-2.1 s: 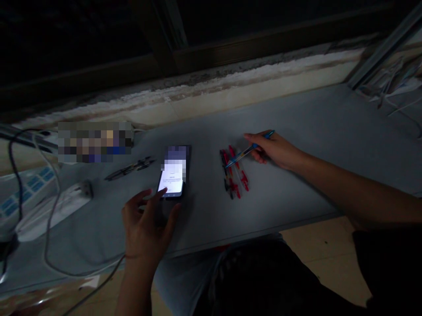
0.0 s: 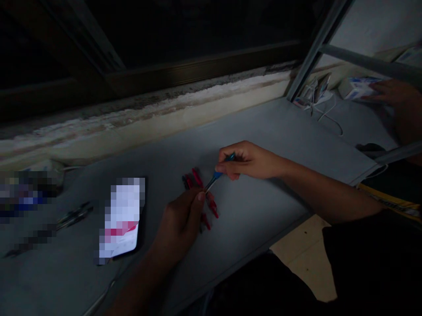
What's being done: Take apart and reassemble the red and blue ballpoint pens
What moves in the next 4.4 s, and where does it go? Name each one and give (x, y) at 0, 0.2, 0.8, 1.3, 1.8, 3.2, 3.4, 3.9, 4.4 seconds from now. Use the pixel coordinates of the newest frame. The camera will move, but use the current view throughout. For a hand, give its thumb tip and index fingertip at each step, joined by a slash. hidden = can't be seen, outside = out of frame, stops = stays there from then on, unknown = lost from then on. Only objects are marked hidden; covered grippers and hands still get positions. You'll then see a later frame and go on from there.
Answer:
blue ballpoint pen: (214, 178) (211, 177) (210, 176) (211, 169) (209, 174) (207, 185) (214, 190) (227, 196) (226, 195)
left hand: (204, 193)/(212, 204) (202, 193)/(209, 200) (200, 193)/(201, 191) (201, 193)/(202, 190) (201, 192)/(203, 189) (202, 194)/(205, 190) (218, 207)/(217, 189) (239, 232)/(237, 224) (240, 232)/(236, 225)
right hand: (215, 175)/(223, 173) (217, 176)/(218, 166) (221, 172)/(221, 159) (222, 144)/(221, 134) (219, 154)/(216, 144) (215, 170)/(236, 177) (214, 160)/(234, 169) (212, 172)/(232, 178) (212, 180)/(234, 183)

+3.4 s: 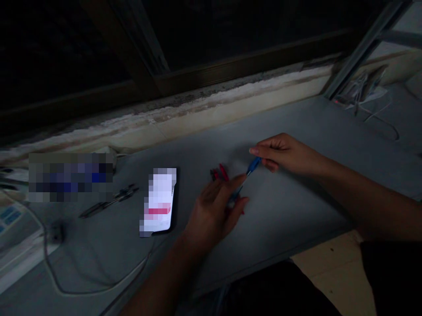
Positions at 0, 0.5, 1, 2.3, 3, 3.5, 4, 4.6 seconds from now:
blue ballpoint pen: (243, 183) (254, 191) (253, 190) (252, 190) (252, 189) (264, 177) (272, 177) (272, 177)
red ballpoint pen: (224, 174) (224, 174) (224, 174) (224, 174) (224, 174) (233, 183) (235, 177) (259, 183)
left hand: (246, 200)/(246, 182) (265, 228)/(263, 220) (267, 228)/(262, 221) (266, 223)/(263, 219) (265, 220)/(261, 221) (241, 186)/(228, 189) (235, 186)/(230, 193) (242, 193)/(247, 199)
right hand: (245, 154)/(263, 165) (243, 165)/(261, 173) (242, 173)/(262, 179) (237, 184)/(255, 189) (237, 187)/(259, 192) (244, 168)/(266, 171) (239, 182)/(264, 181) (247, 171)/(274, 182)

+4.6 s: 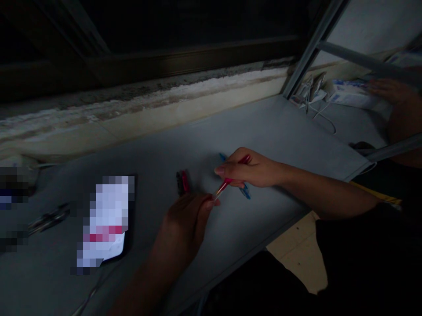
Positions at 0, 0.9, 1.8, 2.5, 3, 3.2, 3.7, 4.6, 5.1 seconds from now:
red ballpoint pen: (222, 187) (205, 183) (204, 176) (209, 172) (212, 168) (212, 168) (204, 180) (209, 185) (206, 182)
left hand: (209, 199)/(216, 204) (203, 197)/(200, 197) (199, 193)/(200, 193) (201, 195)/(208, 192) (203, 197)/(209, 194) (203, 197)/(209, 195) (199, 193)/(205, 190) (205, 196)/(206, 192) (204, 195)/(207, 194)
right hand: (210, 174)/(240, 183) (212, 176)/(220, 169) (215, 173)/(218, 161) (222, 155)/(218, 138) (224, 129)/(222, 122) (220, 139)/(218, 131) (212, 170)/(220, 162) (212, 165)/(231, 171) (213, 168)/(215, 165)

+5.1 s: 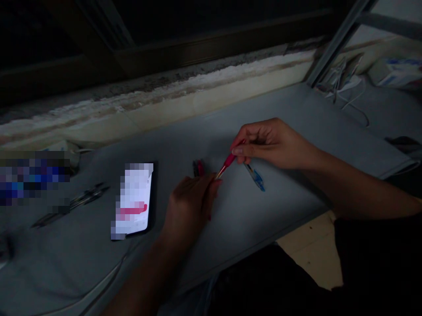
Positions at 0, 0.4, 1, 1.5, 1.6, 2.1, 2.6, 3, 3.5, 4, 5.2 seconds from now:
red ballpoint pen: (222, 170) (235, 177) (240, 182) (240, 184) (241, 186) (240, 187) (242, 185) (242, 177) (243, 179) (245, 178) (246, 172)
left hand: (219, 182)/(221, 182) (246, 211)/(244, 177) (255, 222)/(248, 216) (256, 224)/(248, 216) (257, 225)/(248, 214) (260, 227)/(248, 217) (258, 223)/(252, 212) (251, 214)/(254, 211) (248, 212)/(254, 209) (247, 212)/(253, 209) (200, 177)/(194, 171)
right hand: (230, 155)/(232, 153) (226, 143)/(238, 151) (220, 169)/(235, 176) (220, 171)/(240, 179) (220, 175)/(241, 181) (222, 181)/(242, 186) (223, 177)/(242, 184) (225, 177)/(242, 183) (226, 175)/(242, 183) (224, 175)/(243, 183) (230, 163)/(248, 166)

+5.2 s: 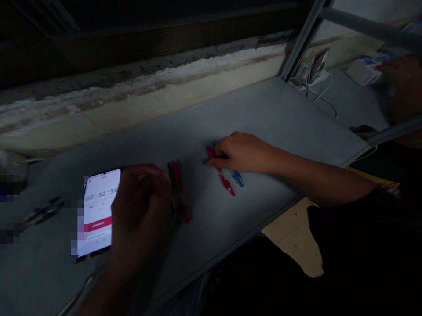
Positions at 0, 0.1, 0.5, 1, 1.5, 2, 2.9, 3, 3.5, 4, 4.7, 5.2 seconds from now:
red ballpoint pen: (181, 190) (181, 190) (180, 191) (188, 191) (197, 177) (190, 171) (202, 178) (202, 178) (196, 182) (185, 174) (181, 168) (194, 175)
left hand: (171, 182)/(163, 176) (161, 179)/(152, 175) (152, 180)/(142, 176) (169, 178)/(150, 168) (161, 174)/(149, 168) (204, 187)/(207, 186) (197, 194)/(202, 184) (196, 192)/(203, 186) (182, 187)/(191, 198) (174, 181)/(183, 186) (172, 181)/(180, 185) (193, 188)/(194, 187)
right hand: (207, 164)/(227, 165) (208, 164)/(225, 164) (210, 221)/(186, 219) (208, 234)/(193, 214) (212, 194)/(207, 195) (203, 194)/(209, 188) (194, 150)/(229, 172) (196, 157)/(233, 172) (201, 190)/(214, 174) (200, 175)/(204, 156) (199, 155)/(202, 143) (199, 161)/(198, 138)

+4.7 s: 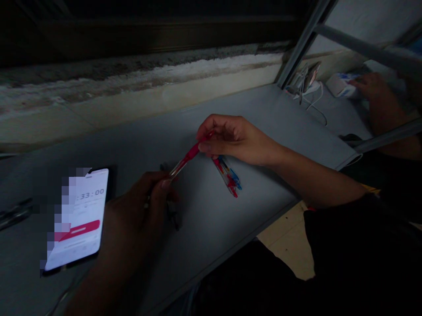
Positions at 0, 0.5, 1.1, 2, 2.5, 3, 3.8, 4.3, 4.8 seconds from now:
red ballpoint pen: (178, 169) (192, 177) (192, 170) (183, 173) (182, 171) (189, 179) (191, 181) (194, 180) (200, 180)
red pen grip section: hidden hidden (216, 123) (212, 123) (228, 116) (266, 173) (226, 129) (230, 134) (246, 124)
small metal pen spring: hidden hidden hidden hidden (255, 180) (238, 166) (211, 144) (215, 147) (221, 147)
left hand: (167, 182)/(174, 187) (189, 190)/(189, 190) (186, 192)/(188, 185) (181, 186)/(183, 182) (180, 186)/(183, 180) (189, 192)/(192, 186) (192, 191)/(194, 186) (191, 193)/(194, 187) (196, 194)/(200, 187)
right hand: (198, 155)/(200, 144) (199, 162)/(198, 138) (212, 112)/(218, 107) (211, 113)/(215, 109) (222, 92)/(224, 99) (255, 194)/(252, 183) (209, 143)/(218, 141) (213, 150)/(216, 149) (219, 133)/(230, 135)

